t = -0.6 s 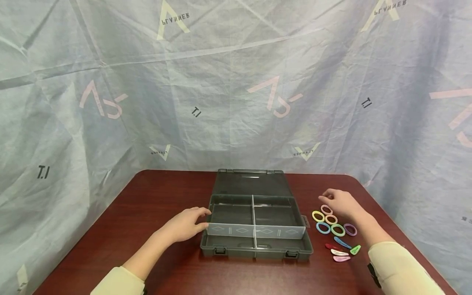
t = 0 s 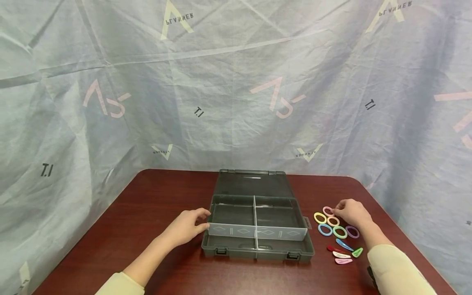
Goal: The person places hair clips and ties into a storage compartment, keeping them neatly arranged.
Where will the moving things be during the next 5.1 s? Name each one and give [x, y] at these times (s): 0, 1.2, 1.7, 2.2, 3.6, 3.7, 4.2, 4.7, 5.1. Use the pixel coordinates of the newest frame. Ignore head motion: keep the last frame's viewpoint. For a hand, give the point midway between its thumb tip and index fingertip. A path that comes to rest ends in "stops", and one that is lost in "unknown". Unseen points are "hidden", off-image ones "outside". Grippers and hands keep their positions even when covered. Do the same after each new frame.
pink hair tie: [329, 211] [329, 214] [326, 210] [308, 196] [246, 191] [241, 192] [228, 200] [223, 206] [220, 208]
right hand: [338, 212] [337, 214] [332, 209] [313, 195] [250, 189] [246, 191] [233, 198] [225, 203] [224, 204]

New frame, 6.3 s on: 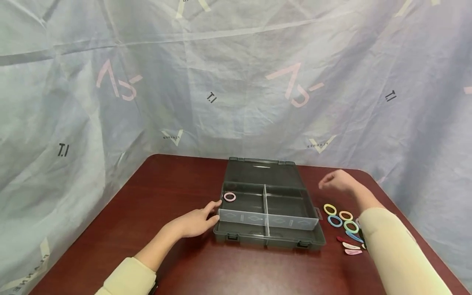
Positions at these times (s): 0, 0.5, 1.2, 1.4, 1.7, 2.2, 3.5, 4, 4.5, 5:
yellow hair tie: [330, 209] [330, 209] [330, 211] [331, 210] [331, 210] [329, 205] [298, 185] [277, 182] [256, 183] [245, 191]
right hand: [322, 186] [329, 204] [332, 209] [332, 208] [332, 208] [330, 203] [298, 182] [278, 179] [257, 181] [245, 187]

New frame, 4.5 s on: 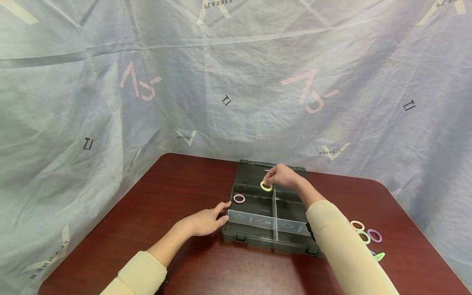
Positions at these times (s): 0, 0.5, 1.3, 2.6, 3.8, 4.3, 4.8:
yellow hair tie: [266, 186] [255, 193] [255, 198] stops
right hand: [267, 184] [255, 190] [255, 195] [255, 191] [355, 210] [359, 222] [357, 222]

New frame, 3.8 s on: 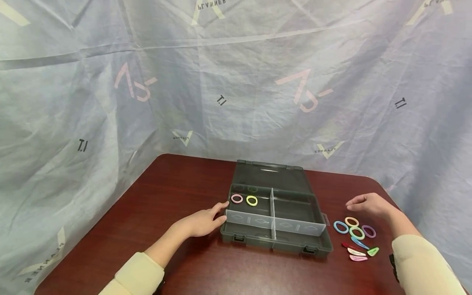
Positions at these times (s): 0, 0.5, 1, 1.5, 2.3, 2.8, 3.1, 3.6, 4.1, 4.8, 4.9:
peach hair tie: [352, 222] [352, 222] [352, 221] [345, 206] [312, 190] [288, 190] [278, 191] [270, 190] [265, 197] [265, 200] [264, 202]
right hand: [350, 207] [353, 219] [352, 219] [345, 205] [312, 189] [288, 188] [278, 189] [271, 189] [267, 195] stops

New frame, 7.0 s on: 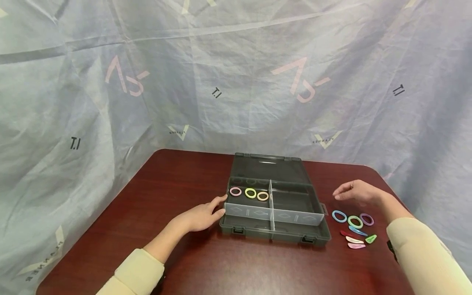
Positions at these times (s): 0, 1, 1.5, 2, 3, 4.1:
blue hair tie: [339, 216] [340, 216] [340, 215] [339, 209] [330, 191] [293, 179]
right hand: [337, 198] [338, 214] [338, 213] [338, 207] [332, 189] [294, 177]

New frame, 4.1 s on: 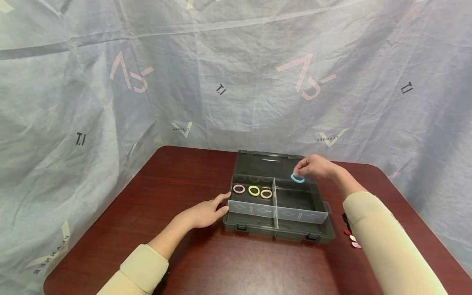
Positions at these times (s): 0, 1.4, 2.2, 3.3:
blue hair tie: [297, 178] [255, 183] [240, 194] [237, 201]
right hand: [298, 175] [254, 181] [241, 191] [239, 188]

